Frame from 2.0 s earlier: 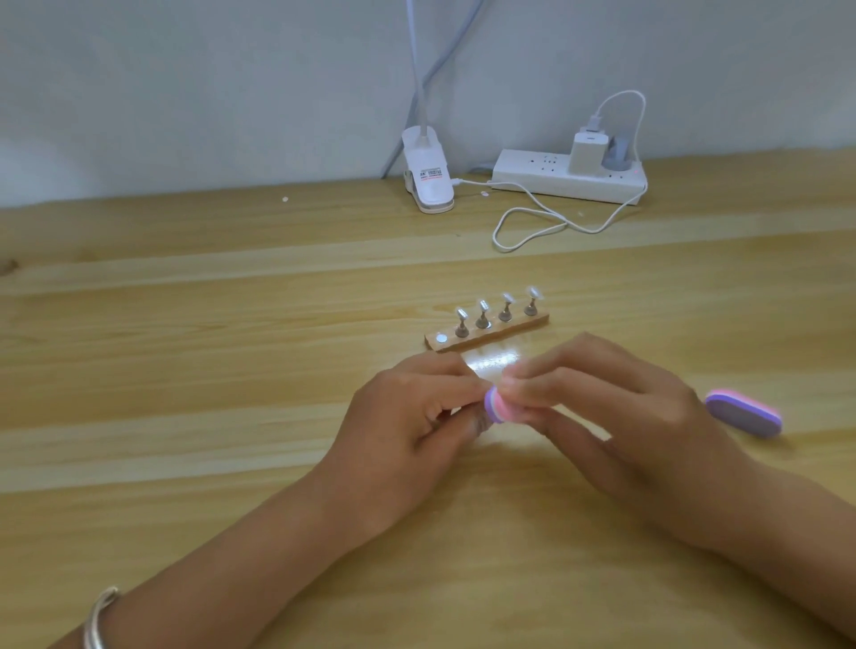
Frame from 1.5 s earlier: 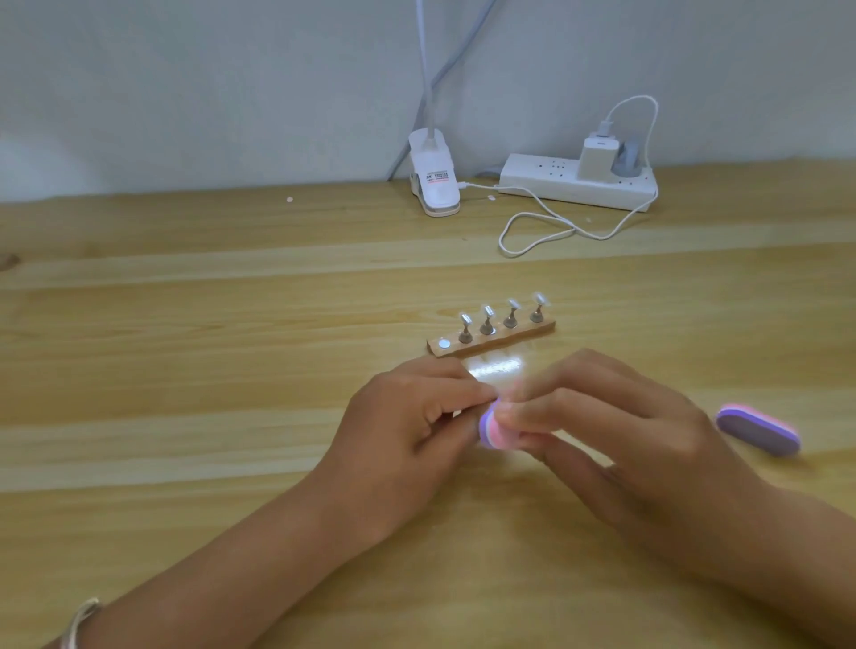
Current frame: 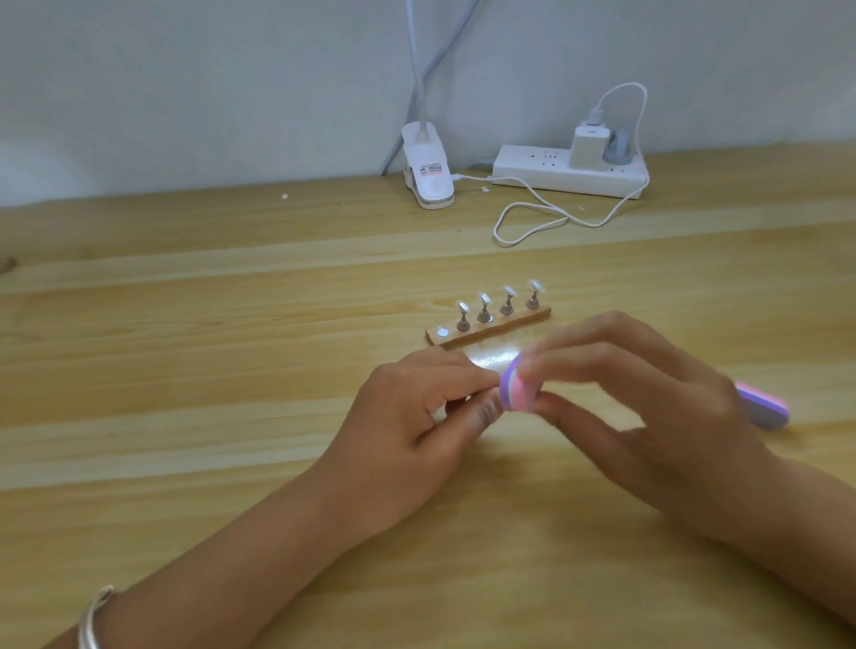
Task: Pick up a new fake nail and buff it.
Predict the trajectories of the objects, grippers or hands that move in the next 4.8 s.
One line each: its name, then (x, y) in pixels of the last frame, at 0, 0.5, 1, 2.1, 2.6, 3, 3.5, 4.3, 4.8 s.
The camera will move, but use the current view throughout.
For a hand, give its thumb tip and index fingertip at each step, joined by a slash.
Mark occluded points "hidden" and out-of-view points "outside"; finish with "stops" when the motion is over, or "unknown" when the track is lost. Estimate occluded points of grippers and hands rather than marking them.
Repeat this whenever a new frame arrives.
small pink and purple nail buffer: (518, 384) (540, 355) (531, 381) (501, 418) (540, 347) (528, 349) (500, 397) (524, 370) (544, 345)
left hand: (502, 390)/(516, 409) (509, 390)/(519, 403) (500, 385)/(511, 387) (497, 388)/(516, 397) (500, 386)/(512, 391) (501, 384)/(506, 386) (494, 384)/(504, 377) (498, 394)/(505, 387) (500, 397)/(511, 390)
right hand: (534, 380)/(524, 373) (557, 355)/(546, 351) (549, 371)/(533, 370) (525, 398)/(503, 387) (556, 345)/(544, 334) (547, 341)/(535, 337) (524, 382)/(510, 373) (537, 367)/(523, 358) (547, 356)/(545, 334)

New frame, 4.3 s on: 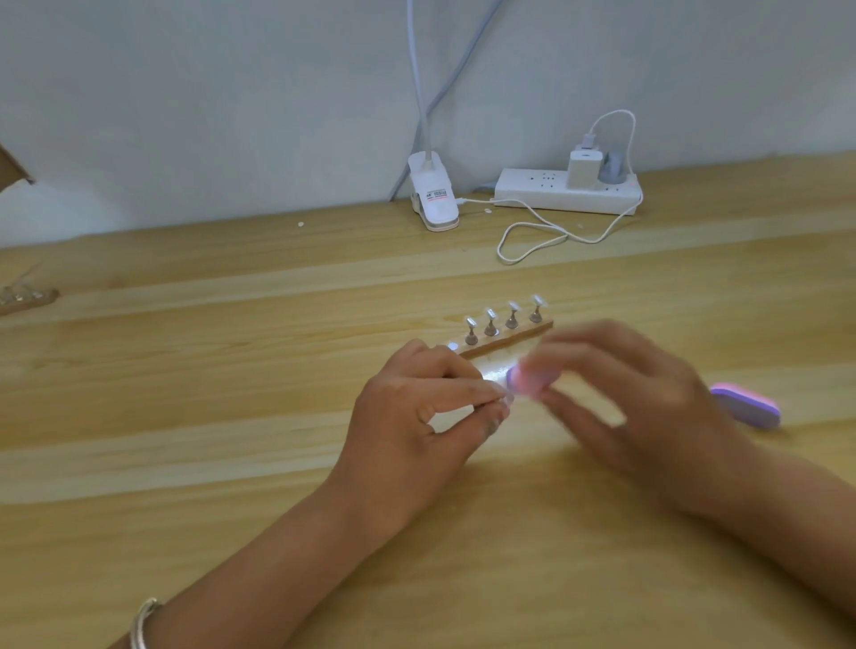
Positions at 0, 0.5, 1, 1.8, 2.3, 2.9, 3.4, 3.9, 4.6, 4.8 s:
small pink and purple nail buffer: (528, 379) (546, 355) (498, 417) (533, 374) (525, 376) (518, 372) (488, 387) (498, 377) (504, 385) (494, 400)
clear fake nail on metal peg: (507, 397) (507, 393) (504, 394) (500, 396) (504, 394) (491, 381) hidden hidden hidden hidden
left hand: (505, 401)/(512, 394) (507, 403)/(517, 396) (507, 407)/(524, 406) (491, 405)/(511, 421) (498, 404)/(517, 417) (487, 389)/(503, 400) (478, 384)/(497, 386) (484, 381)/(496, 388) (493, 382)/(511, 402) (488, 383)/(507, 412)
right hand: (540, 375)/(527, 368) (549, 364)/(546, 345) (512, 409)/(498, 394) (544, 374)/(536, 360) (547, 368)/(528, 362) (542, 365)/(524, 361) (513, 372)/(497, 370) (514, 372)/(499, 368) (521, 380)/(509, 369) (510, 390)/(499, 380)

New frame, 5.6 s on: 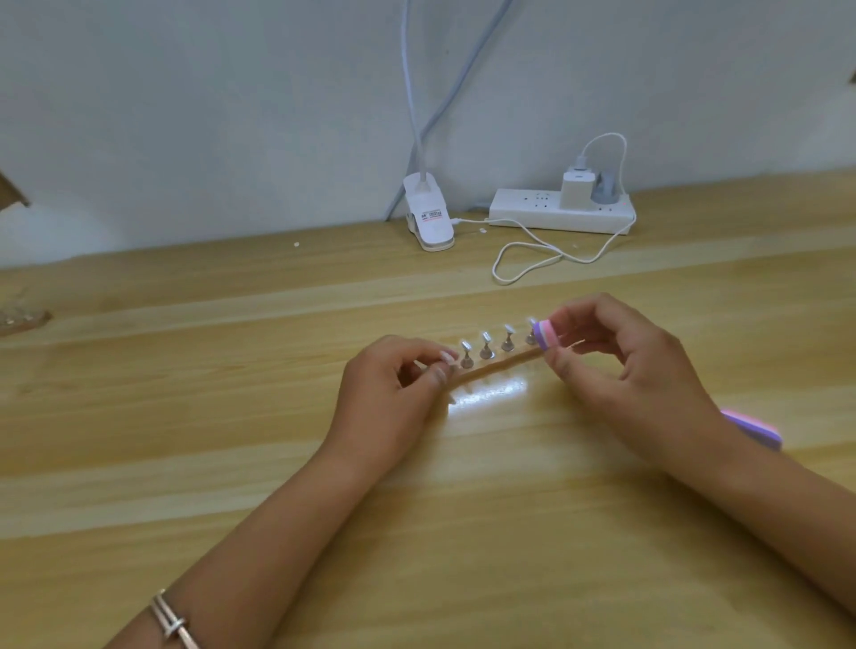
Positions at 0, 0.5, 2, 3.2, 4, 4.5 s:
small pink and purple nail buffer: (544, 333) (553, 344) (509, 422) (507, 433) (531, 401) (490, 464)
wooden nail display stand: (490, 363) (493, 371) (456, 411) stops
clear fake nail on metal peg: (447, 359) (444, 370) hidden hidden (396, 399) (396, 399)
metal nail holder peg: (467, 360) (470, 370) (485, 433) hidden (493, 427) hidden
clear fake nail tip: (465, 345) (468, 355) hidden hidden (499, 426) hidden
clear fake nail on metal peg: (487, 345) (487, 353) (451, 391) stops
left hand: (446, 366)/(462, 359) (461, 380)/(458, 361) (498, 434)/(499, 444) (498, 425)/(504, 451) (500, 426)/(503, 446) (494, 435)/(505, 447)
right hand: (540, 344)/(546, 335) (547, 345)/(554, 342) (530, 410)/(512, 398) (533, 419)/(510, 413) (556, 390)/(534, 384) (525, 435)/(498, 435)

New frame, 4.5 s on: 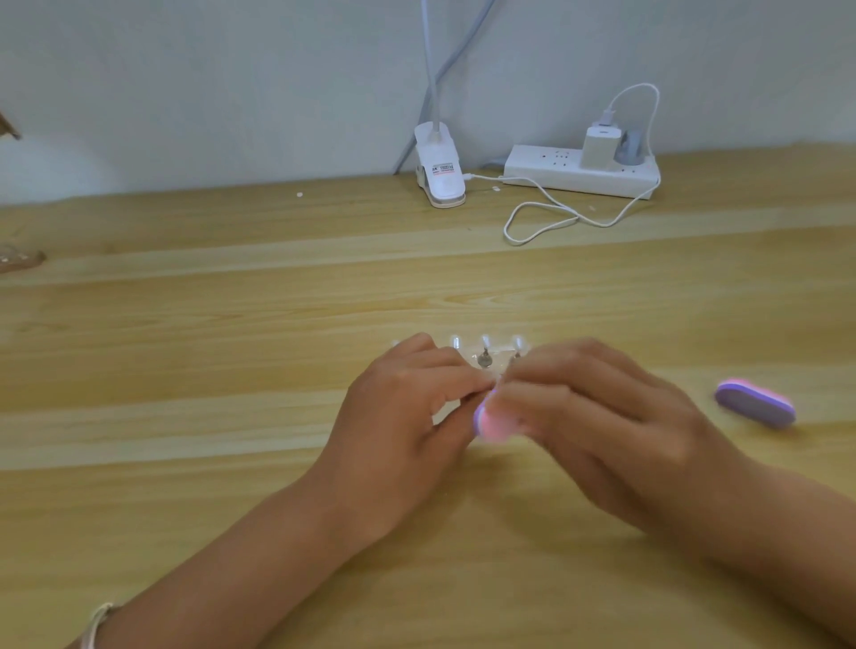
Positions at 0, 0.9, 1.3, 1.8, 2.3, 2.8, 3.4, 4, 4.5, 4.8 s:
small pink and purple nail buffer: (492, 420) (490, 411) (491, 410) (518, 374) (511, 383) (519, 384) (519, 387) (528, 373) (528, 383) (517, 403)
clear fake nail tip: hidden hidden hidden hidden hidden hidden hidden (507, 392) (520, 402) (528, 409)
left hand: (498, 391)/(509, 404) (504, 390)/(506, 398) (495, 382)/(506, 387) (498, 387)/(503, 409) (508, 392)/(514, 420) (506, 391)/(525, 419) (521, 380)/(528, 426) (497, 389)/(496, 439) (495, 400)/(489, 439) (500, 403)/(485, 436)
right hand: (530, 393)/(502, 391) (524, 391)/(496, 381) (515, 389)/(491, 384) (543, 363)/(518, 355) (540, 372)/(514, 363) (543, 372)/(514, 369) (545, 373)/(520, 363) (552, 369)/(525, 360) (551, 374)/(525, 364) (543, 383)/(511, 377)

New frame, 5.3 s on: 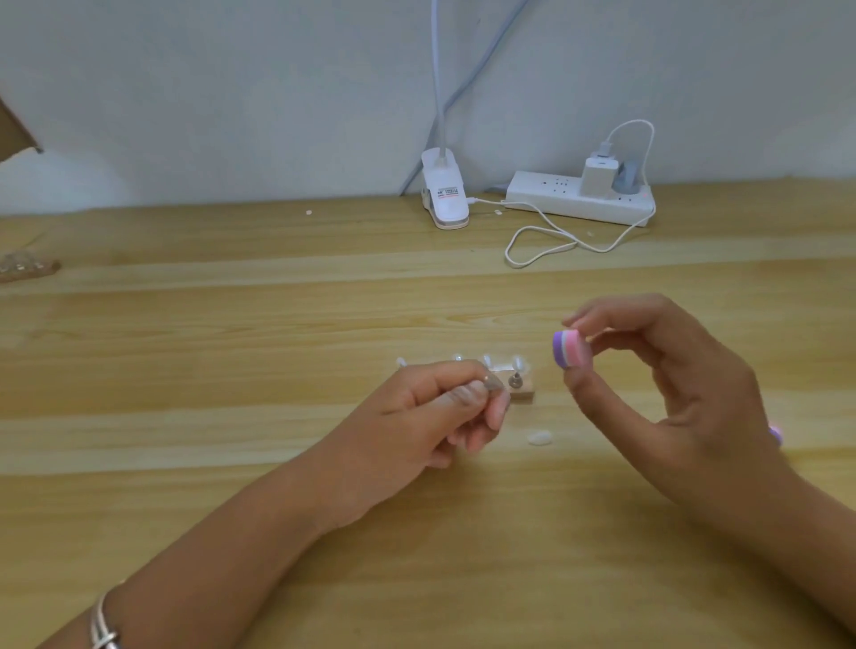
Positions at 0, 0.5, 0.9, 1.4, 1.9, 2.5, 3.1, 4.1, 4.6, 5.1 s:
small pink and purple nail buffer: (571, 351) (607, 434) (595, 420) (632, 430) (618, 447) (479, 292) (488, 329) (538, 359) (491, 399) (469, 416)
metal nail holder peg: (492, 383) (499, 391) (508, 404) (520, 424) (511, 426) (408, 316) (431, 377) stops
clear fake nail tip: (540, 439) (539, 438) (534, 426) (525, 422) (514, 424) (407, 313) (430, 361) hidden hidden hidden
left hand: (485, 385)/(497, 431) (493, 396)/(513, 418) (499, 409)/(518, 426) (508, 423)/(536, 454) (506, 422)/(523, 461) (420, 321)/(424, 309) (432, 388)/(433, 369) (464, 376)/(477, 367) (478, 392)/(510, 382) (483, 400)/(511, 397)
right hand: (569, 366)/(577, 343) (543, 440)/(538, 440) (535, 436)/(544, 426) (530, 421)/(529, 408) (517, 421)/(519, 408) (403, 325)/(407, 312) (429, 376)/(431, 349) (528, 403)/(523, 360) (510, 387)/(487, 377) (498, 400)/(472, 392)

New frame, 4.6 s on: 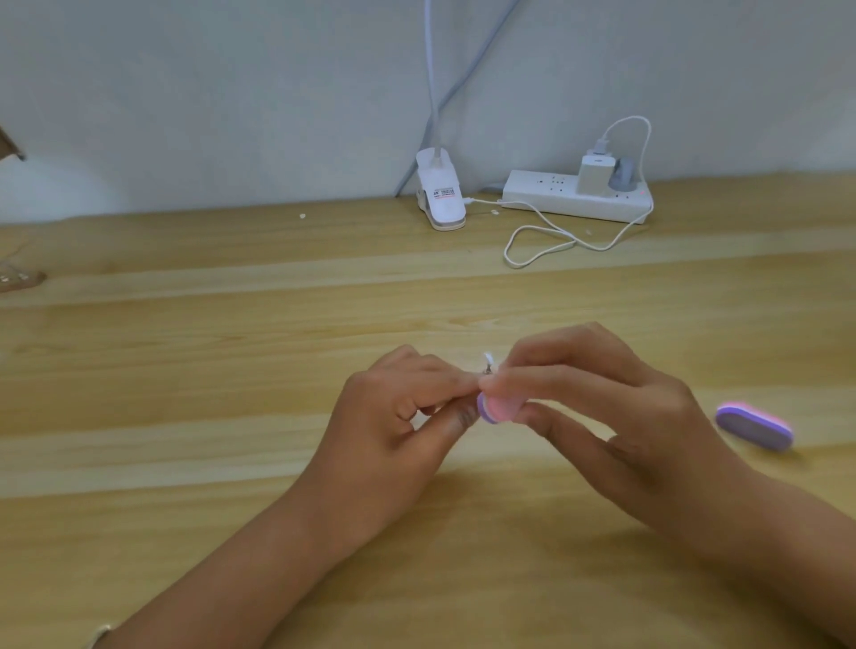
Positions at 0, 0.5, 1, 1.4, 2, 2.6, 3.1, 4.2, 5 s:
small pink and purple nail buffer: (499, 405) (477, 423) (484, 427) (512, 395) (510, 403) (497, 425) (521, 381) (498, 428) (502, 443)
left hand: (485, 398)/(518, 387) (491, 406)/(520, 403) (494, 404)/(518, 406) (500, 397)/(513, 410) (507, 406)/(521, 436) (508, 414)/(529, 437) (486, 391)/(490, 442) (495, 398)/(490, 448) (498, 403)/(501, 456)
right hand: (518, 393)/(494, 383) (506, 406)/(479, 398) (516, 408)/(491, 397) (533, 394)/(509, 375) (531, 396)/(508, 372) (528, 399)/(504, 389) (545, 372)/(519, 360) (533, 400)/(508, 382) (525, 426)/(509, 406)

